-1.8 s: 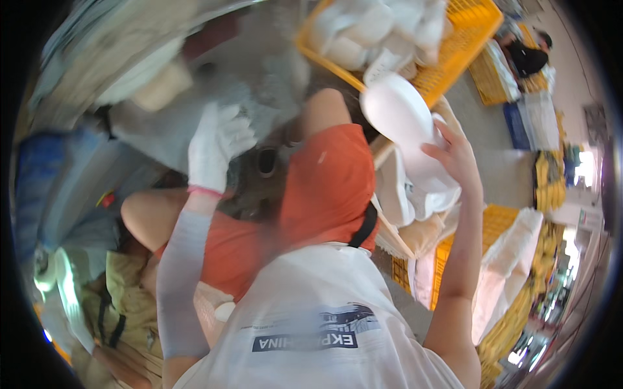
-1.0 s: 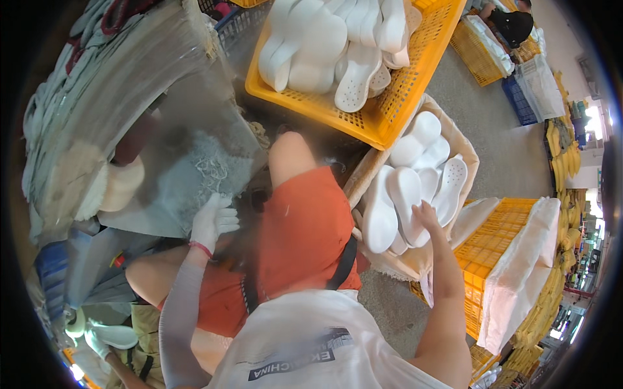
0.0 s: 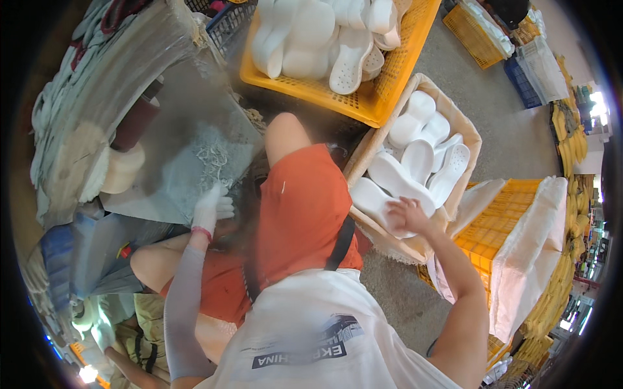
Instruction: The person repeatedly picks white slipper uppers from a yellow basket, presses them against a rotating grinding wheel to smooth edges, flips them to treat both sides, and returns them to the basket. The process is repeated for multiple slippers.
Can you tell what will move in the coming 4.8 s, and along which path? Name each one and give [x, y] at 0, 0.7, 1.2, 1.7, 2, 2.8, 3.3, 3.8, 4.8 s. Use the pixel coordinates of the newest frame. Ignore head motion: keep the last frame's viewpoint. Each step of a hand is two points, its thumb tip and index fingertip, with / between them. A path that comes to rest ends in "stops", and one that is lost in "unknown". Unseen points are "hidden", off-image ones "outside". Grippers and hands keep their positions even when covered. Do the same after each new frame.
white perforated slipper sole: [349, 60] [349, 60] [349, 60] [348, 60] [237, 166] [191, 127] [181, 138] [184, 178] [173, 158]
left hand: [217, 183]/[226, 192] [226, 188]/[231, 196] [224, 195]/[228, 203] [217, 185]/[224, 192] [232, 160]/[239, 149] [179, 125]/[185, 114] [184, 148]/[176, 145] [177, 161]/[173, 159] [174, 162]/[170, 161]
right hand: [399, 220]/[393, 201] [422, 207]/[422, 185] [371, 205]/[375, 188] [357, 77]/[358, 76] [293, 200]/[289, 165] [187, 147]/[199, 106] [174, 142]/[185, 120] [171, 129]/[190, 114] [175, 137]/[174, 129]

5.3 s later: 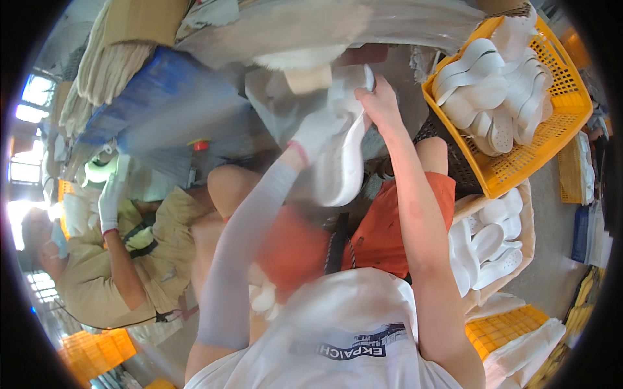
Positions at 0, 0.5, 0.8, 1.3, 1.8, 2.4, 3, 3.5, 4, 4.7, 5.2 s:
white perforated slipper sole: [344, 136] [359, 123] [359, 138] [362, 138] [370, 125] [387, 108] [378, 89] [361, 136] [340, 114] [346, 114] [340, 110]
left hand: [344, 121]/[346, 117] [355, 110]/[353, 100] [353, 136]/[358, 126] [350, 122]/[357, 116] [364, 121]/[371, 112] [378, 108]/[374, 98] [366, 88]/[368, 80] [363, 130]/[365, 128] [314, 96]/[338, 93] [315, 92]/[345, 90] [314, 86]/[340, 87]
right hand: [355, 93]/[367, 81] [360, 117]/[367, 105] [357, 177]/[378, 145] [367, 149]/[378, 127] [379, 166]/[403, 130] [396, 145]/[429, 114] [387, 103]/[406, 79] [378, 190]/[392, 157] [320, 154]/[333, 130] [320, 118]/[335, 105] [338, 140]/[344, 121]

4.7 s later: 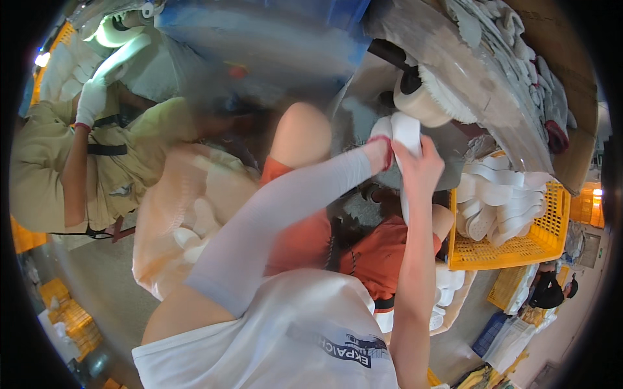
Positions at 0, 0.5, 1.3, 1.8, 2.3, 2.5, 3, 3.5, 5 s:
white perforated slipper sole: [407, 146] [403, 140] [409, 193] [418, 180] [396, 183] [395, 184] [388, 169] [395, 165] [369, 179]
left hand: [386, 104]/[410, 121] [389, 100]/[408, 117] [424, 154]/[434, 167] [420, 149]/[433, 152] [385, 118]/[413, 141] [387, 149]/[402, 155] [375, 115]/[397, 121] [370, 112]/[398, 126] [374, 136]/[379, 139]
right hand: [398, 141]/[412, 137] [401, 169]/[414, 158] [408, 255]/[411, 238] [426, 251]/[426, 238] [396, 248]/[405, 227] [385, 244]/[414, 214] [393, 174]/[403, 159] [386, 182]/[404, 156] [389, 195]/[404, 168]

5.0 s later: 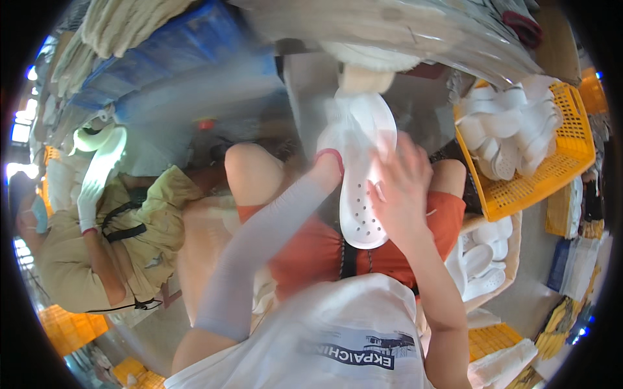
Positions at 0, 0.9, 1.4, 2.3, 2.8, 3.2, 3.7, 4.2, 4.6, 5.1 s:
white perforated slipper sole: [365, 167] [363, 160] [357, 137] [502, 272] [502, 272] [502, 272] hidden hidden hidden hidden
yellow crate with beige liner, full of soles: [484, 258] [484, 258] [484, 258] [484, 258] [474, 258] [524, 238] [544, 230] stops
empty yellow crate with white liner: [498, 350] [498, 350] [498, 350] [498, 350] [498, 350] [498, 350] [486, 367] [502, 304] [501, 253] [480, 259]
left hand: [350, 125]/[359, 124] [339, 130]/[358, 126] [323, 87]/[337, 80] [388, 141]/[391, 156] [390, 137]/[391, 152] [375, 137]/[378, 151] [371, 140]/[373, 153] [380, 154]/[388, 170] [387, 158]/[393, 175] [378, 167]/[378, 182]
right hand: [378, 178]/[379, 145] [368, 222]/[372, 189] [364, 153]/[371, 140] [479, 252]/[480, 248] [429, 290]/[427, 285] [522, 295]/[524, 296] [501, 377]/[494, 385] [499, 245]/[502, 243] [486, 230]/[490, 227] [511, 129]/[522, 132]

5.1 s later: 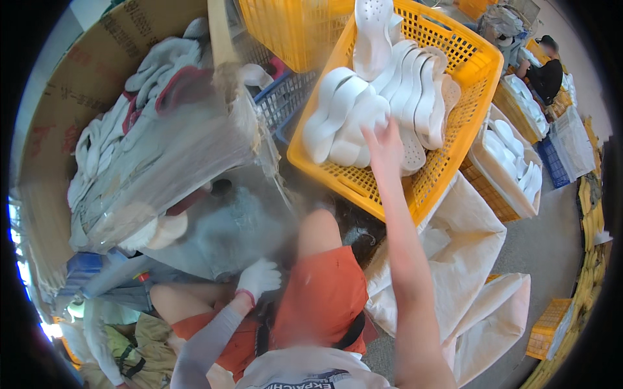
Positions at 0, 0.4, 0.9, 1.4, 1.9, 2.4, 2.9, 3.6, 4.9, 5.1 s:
white perforated slipper sole: [364, 123] [319, 185] [357, 184] [247, 213] [235, 208] [220, 238] [242, 214] [214, 241] [236, 257] [243, 233]
white slipper sole: hidden [344, 177] [364, 171] stops
left hand: [264, 257]/[277, 265] [308, 179]/[321, 180] [312, 220]/[330, 211] [250, 201]/[247, 187] [220, 200]/[233, 195] [215, 231]/[212, 222] [236, 195]/[234, 192] [217, 236]/[216, 231] [232, 244]/[240, 232] [247, 225]/[249, 214]
right hand: [364, 135]/[385, 123] [344, 210]/[353, 182] [371, 231]/[390, 199] [255, 247]/[270, 208] [229, 230]/[243, 197] [223, 206]/[235, 192] [239, 253]/[246, 223] [218, 207]/[226, 201] [239, 292]/[242, 258] [246, 276]/[257, 238]

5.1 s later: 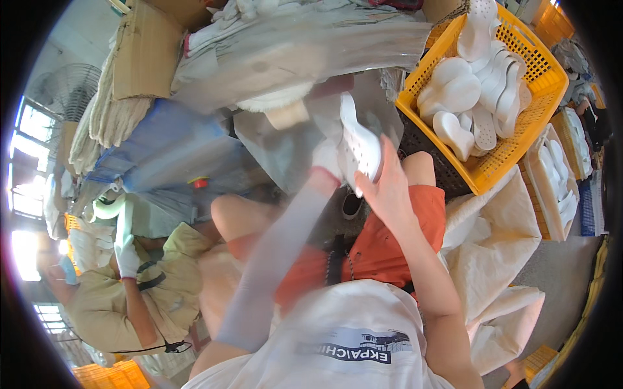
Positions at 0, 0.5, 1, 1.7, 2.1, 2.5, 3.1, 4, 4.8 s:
white perforated slipper sole: [356, 144] [352, 114] [358, 141] [348, 117] [339, 159] [327, 148] [308, 139] [320, 134] [322, 153]
left hand: [353, 142]/[352, 136] [336, 114]/[345, 106] [335, 129]/[348, 125] [335, 124]/[342, 115] [318, 143]/[322, 150] [304, 135]/[327, 129] [290, 139]/[303, 135] [298, 126]/[314, 124] [294, 133]/[319, 128]
right hand: [361, 178]/[385, 142] [364, 133]/[382, 102] [358, 164]/[380, 135] [349, 122]/[364, 105] [355, 204]/[356, 178] [308, 184]/[319, 163] [299, 141]/[307, 133] [303, 146]/[317, 133] [321, 184]/[325, 166]

